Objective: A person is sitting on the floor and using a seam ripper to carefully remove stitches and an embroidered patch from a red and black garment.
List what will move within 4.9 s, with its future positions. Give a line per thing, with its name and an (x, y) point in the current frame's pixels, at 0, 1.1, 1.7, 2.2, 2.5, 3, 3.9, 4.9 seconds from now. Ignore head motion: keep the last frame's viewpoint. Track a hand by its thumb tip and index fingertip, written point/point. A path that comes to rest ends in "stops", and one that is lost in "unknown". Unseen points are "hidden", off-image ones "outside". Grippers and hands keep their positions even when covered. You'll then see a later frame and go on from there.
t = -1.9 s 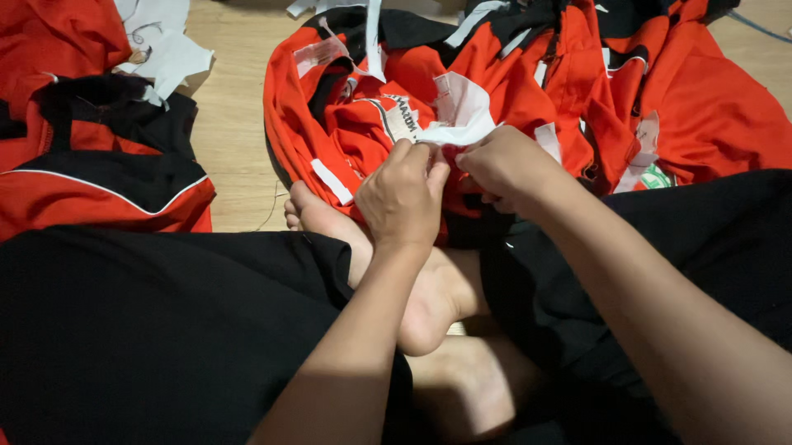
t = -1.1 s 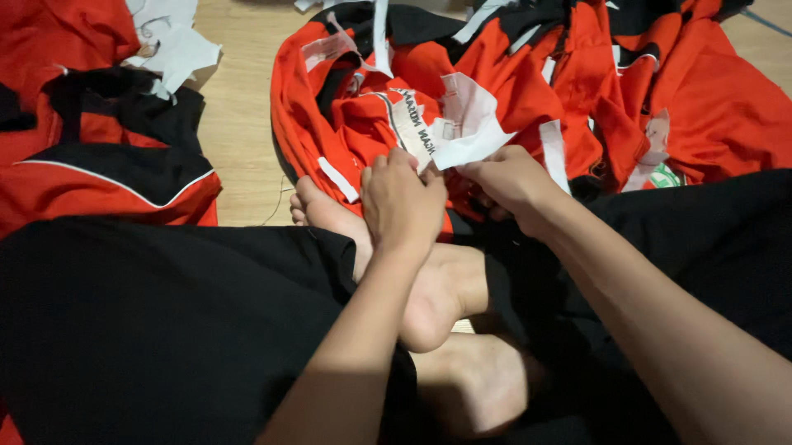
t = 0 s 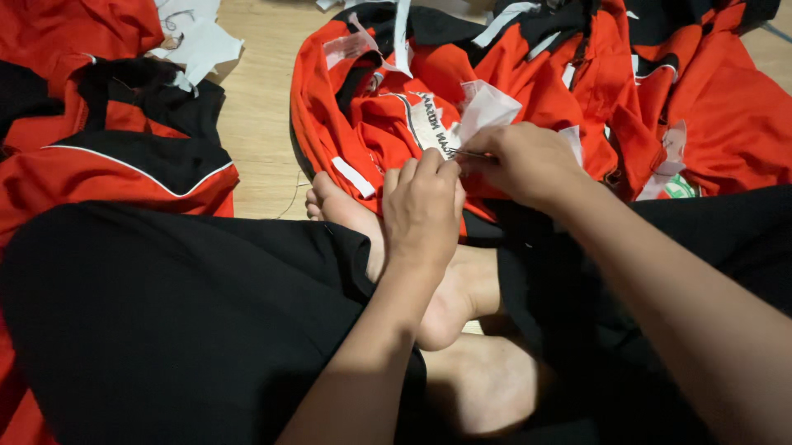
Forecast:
small dark seam ripper: (473, 155) (495, 152) (489, 164) (495, 176) (493, 169) (484, 173) hidden hidden
left hand: (455, 181)/(454, 179) (462, 166)/(458, 169) (471, 156)/(454, 159) (457, 158)/(464, 164) (458, 158)/(465, 161) (463, 173)/(456, 150) (464, 195)/(451, 110) (473, 167)/(472, 159)
right hand: (473, 163)/(458, 154) (475, 162)/(472, 154) (490, 182)/(478, 148) (480, 185)/(477, 167) (476, 178)/(478, 154) (475, 182)/(484, 184) (472, 177)/(483, 183) (481, 180)/(490, 183)

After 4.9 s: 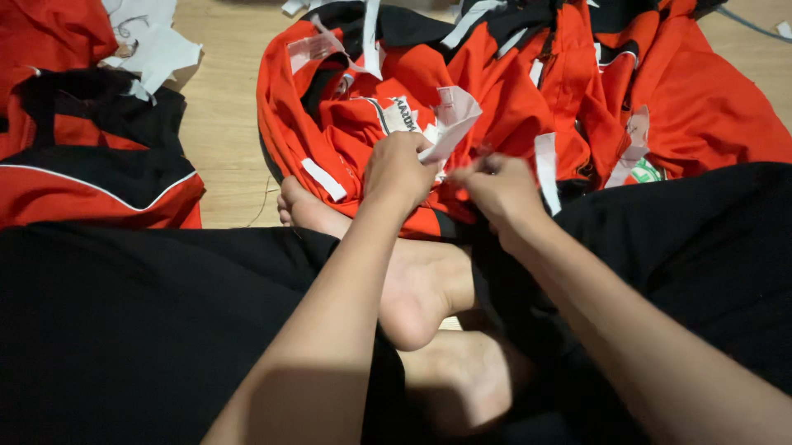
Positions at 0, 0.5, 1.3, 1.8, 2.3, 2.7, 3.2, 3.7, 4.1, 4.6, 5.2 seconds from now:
small dark seam ripper: hidden (451, 158) (474, 144) (462, 157) (457, 141) (462, 154) (469, 172) (458, 177) hidden hidden hidden
left hand: (440, 165)/(439, 157) (429, 177)/(411, 165) (443, 194)/(439, 197) (448, 175)/(441, 195) (443, 162)/(439, 170) (438, 170)/(445, 172) (430, 167)/(436, 164) (429, 157)/(428, 150) (432, 156)/(434, 145) (434, 160)/(437, 161) (431, 153)/(432, 155)
right hand: (449, 178)/(459, 181) (443, 172)/(443, 165) (445, 169)/(445, 144) (450, 172)/(452, 160) (455, 157)/(460, 155) (467, 163)/(461, 160) (456, 171)/(450, 159) (459, 182)/(453, 172) (448, 177)/(442, 168) (443, 171)/(441, 166) (442, 163)/(436, 154)

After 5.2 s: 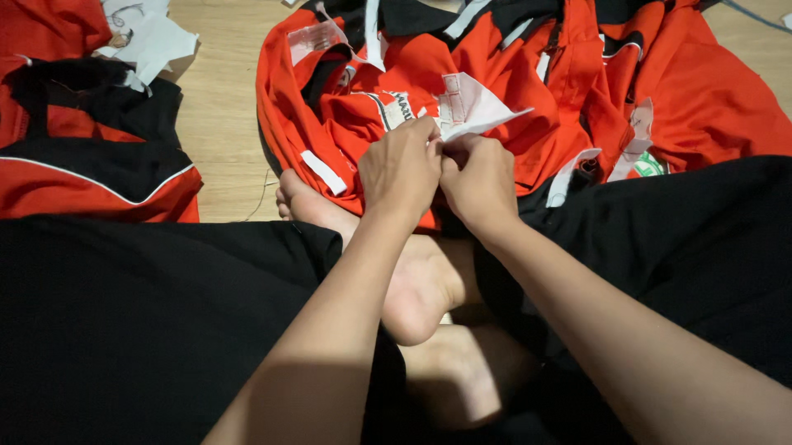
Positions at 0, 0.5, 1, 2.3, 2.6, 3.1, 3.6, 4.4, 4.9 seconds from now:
small dark seam ripper: hidden hidden hidden (467, 136) (445, 150) (457, 143) (474, 126) (444, 155) (476, 114)
left hand: (435, 144)/(435, 145) (438, 143)/(438, 147) (434, 172)/(425, 158) (446, 165)/(406, 131) (438, 168)/(419, 154) (433, 167)/(420, 133) (443, 161)/(413, 149) (434, 170)/(424, 163) (429, 162)/(421, 161)
right hand: (445, 154)/(439, 145) (446, 156)/(445, 149) (451, 140)/(456, 146) (433, 149)/(439, 126) (442, 157)/(438, 149) (445, 148)/(444, 139) (452, 148)/(456, 144) (443, 159)/(436, 150) (441, 118)/(452, 102)

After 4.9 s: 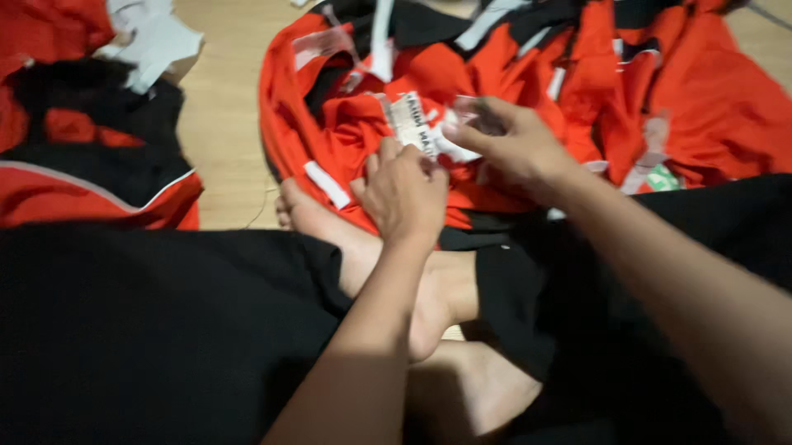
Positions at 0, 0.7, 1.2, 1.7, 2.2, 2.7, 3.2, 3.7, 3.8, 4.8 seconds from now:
small dark seam ripper: (483, 124) hidden hidden hidden hidden hidden (464, 138) (456, 136) (454, 130) (462, 138)
left hand: (433, 172)/(425, 170) (432, 164)/(425, 169) (435, 163)/(430, 168) (436, 165)/(432, 169) (432, 170)/(428, 171) (428, 169)/(420, 172) (428, 172)/(419, 175) (428, 174)/(421, 174) (429, 169)/(421, 169) (439, 160)/(422, 128)
right hand: (446, 128)/(458, 110) (447, 155)/(450, 160) (445, 156)/(450, 164) (440, 154)/(460, 163) (444, 164)/(450, 171) (486, 167)/(489, 172) (441, 164)/(435, 138) (443, 144)/(442, 139) (443, 143)/(447, 139) (446, 148)/(450, 158)

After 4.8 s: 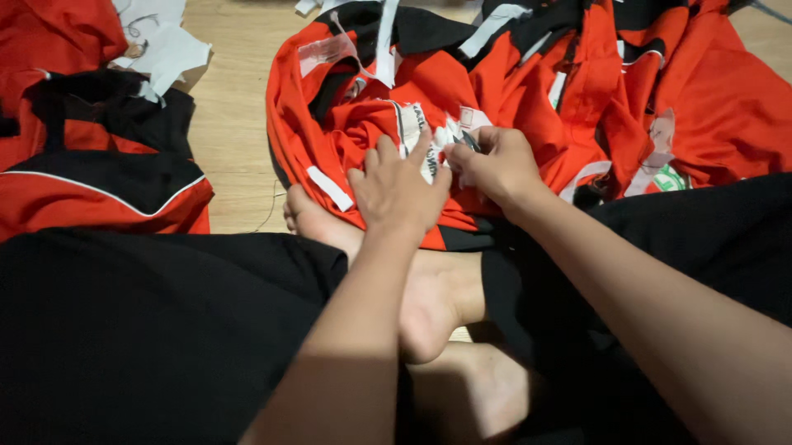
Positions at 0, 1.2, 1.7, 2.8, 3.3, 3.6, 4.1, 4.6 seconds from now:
red and black garment with embroidered patch: (416, 120) (418, 120) (419, 120) (415, 120) (404, 125) (432, 124) (441, 129) (445, 126)
small dark seam ripper: (467, 141) (525, 186) (500, 152) (543, 162) (453, 124) (477, 119) (525, 109) (508, 124)
left hand: (444, 163)/(427, 132) (446, 154)/(443, 166) (469, 136)/(451, 158) (474, 160)/(434, 156) (437, 172)/(436, 167) (406, 134)/(408, 125) (422, 52)/(427, 72) (435, 104)/(416, 118)
right hand: (452, 151)/(455, 161) (488, 157)/(505, 173) (467, 152)/(470, 154) (491, 96)/(486, 128) (439, 132)/(421, 86) (463, 130)/(502, 141) (498, 111)/(491, 115) (484, 133)/(487, 145)

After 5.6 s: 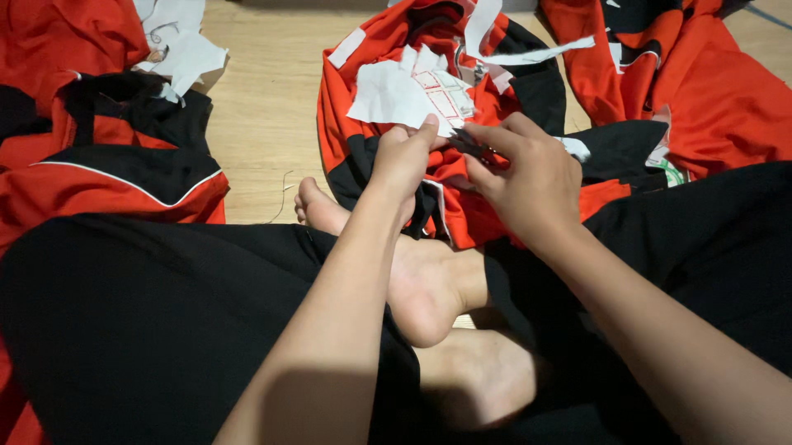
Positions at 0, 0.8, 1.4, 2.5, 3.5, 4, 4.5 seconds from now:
small dark seam ripper: (473, 146) (464, 139) (462, 136) (446, 130) (447, 133) (453, 133) (437, 121)
left hand: (437, 114)/(437, 133) (442, 109)/(446, 128) (446, 110)/(451, 132) (442, 117)/(444, 136) (439, 113)/(432, 108) (432, 111)/(433, 120) (428, 114)/(426, 131)
right hand: (463, 155)/(468, 130) (456, 150)/(453, 125) (453, 145)/(456, 120) (445, 140)/(435, 119) (441, 153)/(436, 116) (446, 143)/(445, 117) (440, 142)/(438, 111)

